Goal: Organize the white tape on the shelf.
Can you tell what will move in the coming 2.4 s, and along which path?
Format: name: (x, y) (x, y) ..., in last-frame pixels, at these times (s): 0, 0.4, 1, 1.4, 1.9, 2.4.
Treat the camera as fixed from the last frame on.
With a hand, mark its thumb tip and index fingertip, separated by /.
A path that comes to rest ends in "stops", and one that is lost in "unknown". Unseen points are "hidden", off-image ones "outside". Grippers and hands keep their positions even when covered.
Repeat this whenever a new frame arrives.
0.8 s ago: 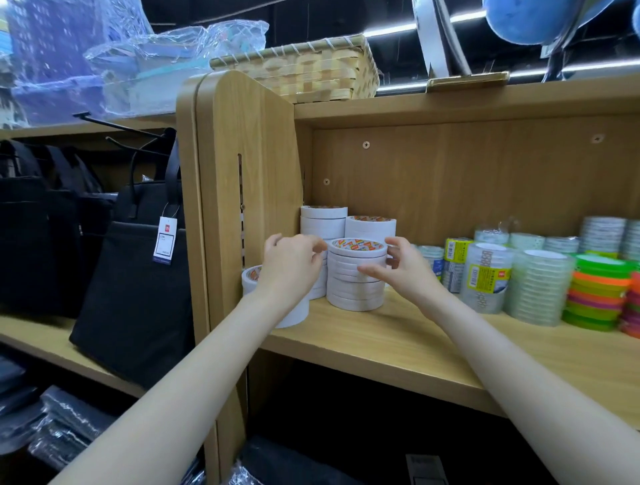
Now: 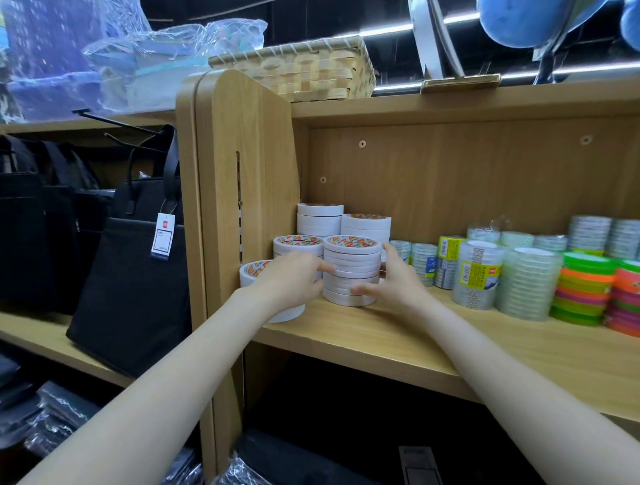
left hand: (320, 273)/(338, 260) (324, 274)/(342, 266) (319, 256)/(328, 246) (307, 321)/(319, 314) (325, 294)/(328, 295) (325, 294)/(329, 295)
right hand: (348, 288)/(368, 250) (348, 278)/(361, 257) (350, 277)/(373, 238) (352, 303)/(369, 281) (353, 291)/(365, 292) (352, 291)/(363, 288)

